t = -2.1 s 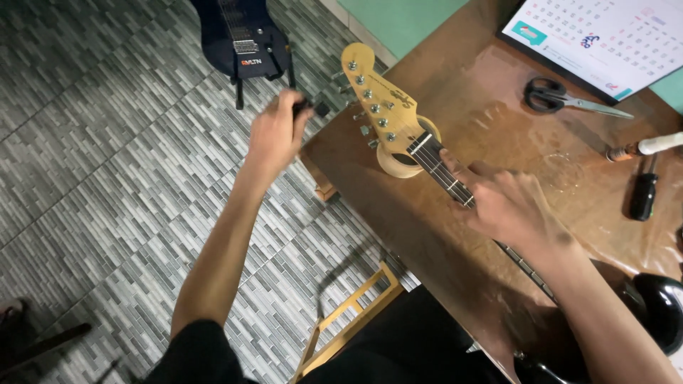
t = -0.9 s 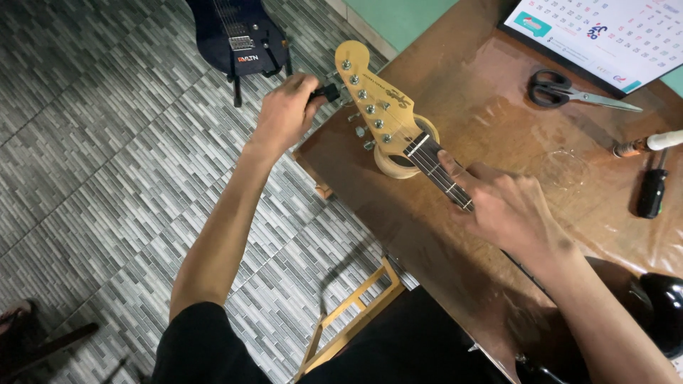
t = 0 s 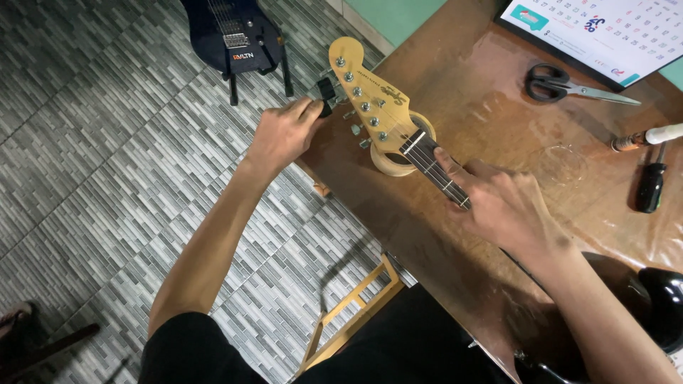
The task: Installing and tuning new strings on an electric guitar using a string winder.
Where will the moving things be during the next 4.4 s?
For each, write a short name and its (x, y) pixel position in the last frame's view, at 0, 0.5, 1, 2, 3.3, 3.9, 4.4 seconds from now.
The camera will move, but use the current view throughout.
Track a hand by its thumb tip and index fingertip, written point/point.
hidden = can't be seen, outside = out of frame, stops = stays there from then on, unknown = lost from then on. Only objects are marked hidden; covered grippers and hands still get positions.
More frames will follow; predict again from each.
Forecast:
left hand: (321, 114)/(321, 107) (316, 97)/(302, 95) (325, 119)/(313, 124) (308, 85)/(300, 95) (314, 88)/(305, 99) (326, 122)/(319, 124) (305, 84)/(297, 96)
right hand: (452, 206)/(442, 149) (453, 210)/(442, 148) (452, 207)/(441, 163) (451, 209)/(440, 149) (456, 209)/(440, 157) (484, 190)/(440, 146) (447, 207)/(441, 146)

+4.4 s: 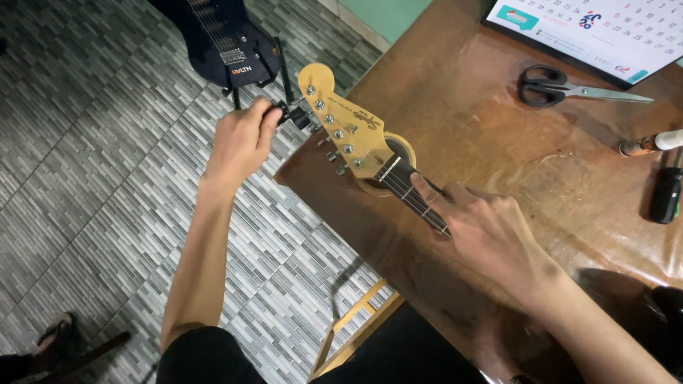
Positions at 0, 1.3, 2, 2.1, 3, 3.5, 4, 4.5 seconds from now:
left hand: (279, 114)/(273, 125) (293, 129)/(285, 130) (294, 128)/(284, 121) (288, 121)/(280, 119) (295, 140)/(290, 134) (288, 129)/(283, 134) (301, 143)/(294, 144) (290, 130)/(283, 135)

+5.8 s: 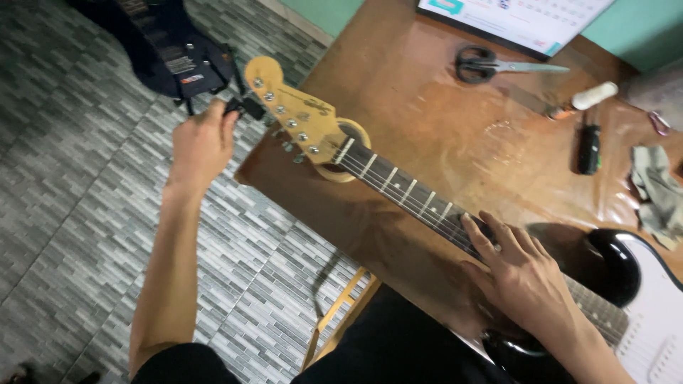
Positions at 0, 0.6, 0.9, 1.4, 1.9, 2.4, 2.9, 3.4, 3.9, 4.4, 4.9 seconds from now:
black string winder: (246, 107) (244, 106) (246, 106) (255, 113) (251, 112) (257, 116) (251, 116) (249, 107) (247, 104) (253, 112) (257, 114)
left hand: (234, 114)/(228, 120) (232, 115)/(227, 121) (237, 120)/(232, 126) (258, 128)/(251, 126) (252, 126)/(240, 131) (257, 137)/(248, 144) (242, 121)/(235, 143) (246, 116)/(233, 114) (233, 103)/(224, 118) (248, 120)/(244, 136) (256, 131)/(250, 146)
right hand: (466, 263)/(469, 219) (532, 300)/(551, 269) (530, 300)/(553, 273) stops

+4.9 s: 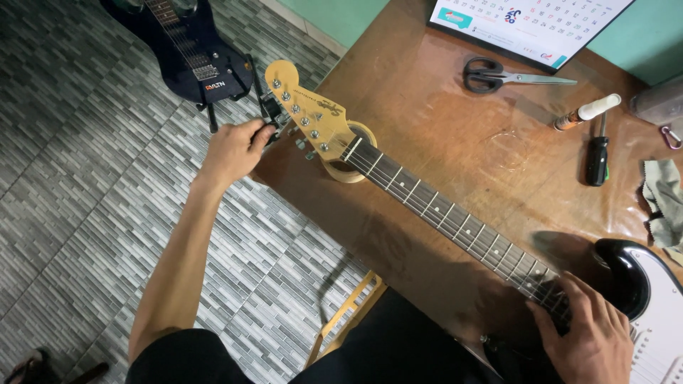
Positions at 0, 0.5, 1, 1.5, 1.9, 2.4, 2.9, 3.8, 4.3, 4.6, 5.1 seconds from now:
black string winder: (273, 115) (273, 114) (270, 114) (347, 224) (447, 233) (447, 234) (437, 252) stops
left hand: (271, 130)/(265, 144) (276, 134)/(268, 140) (275, 134)/(268, 124) (350, 233)/(344, 218) (430, 250)/(437, 234) (456, 248)/(439, 243) (284, 103)/(294, 94) (285, 94)/(284, 89) (279, 96)/(285, 97) (279, 99)/(289, 98) (273, 108)/(281, 92)

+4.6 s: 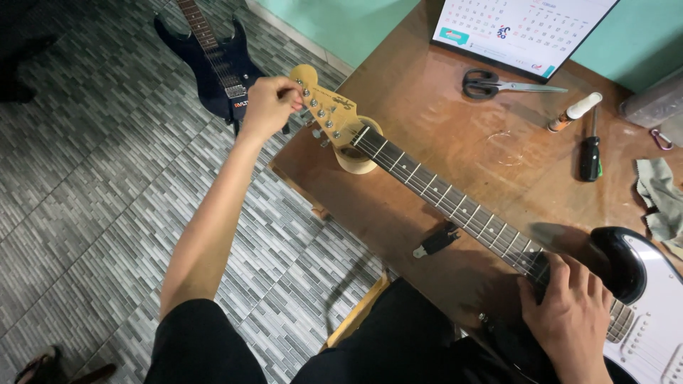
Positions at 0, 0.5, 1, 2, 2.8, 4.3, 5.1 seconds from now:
left hand: (297, 92)/(305, 92) (292, 101)/(299, 88) (303, 103)/(304, 102) (293, 100)/(295, 87) (286, 112)/(286, 101) (300, 111)/(295, 105) (311, 119)/(305, 117)
right hand: (522, 281)/(555, 253) (522, 282)/(553, 253) (522, 281)/(553, 252) (473, 212)/(491, 180) (306, 111)/(304, 106) (325, 105)/(321, 94) (311, 103)/(312, 101)

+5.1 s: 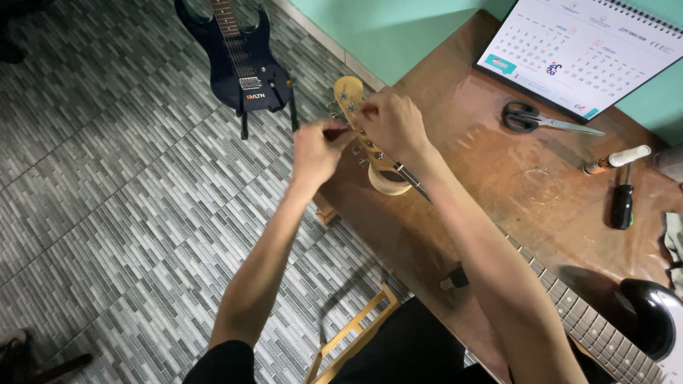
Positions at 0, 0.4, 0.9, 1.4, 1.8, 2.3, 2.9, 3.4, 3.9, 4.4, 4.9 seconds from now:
left hand: (357, 136)/(351, 132) (356, 148)/(370, 135) (359, 124)/(360, 115) (362, 120)/(361, 115) (363, 117)/(360, 116) (367, 114)/(362, 119) (334, 113)/(334, 105) (339, 104)/(340, 100) (335, 116)/(338, 105) (342, 95)/(338, 90) (344, 110)/(347, 103)
right hand: (358, 119)/(358, 116) (363, 147)/(364, 134) (380, 120)/(383, 125) (366, 102)/(370, 102) (364, 108)/(359, 106) (368, 106)/(358, 99) (371, 92)/(362, 88) (361, 87)/(355, 88) (363, 87)/(349, 90) (352, 99)/(348, 92) (361, 99)/(361, 104)

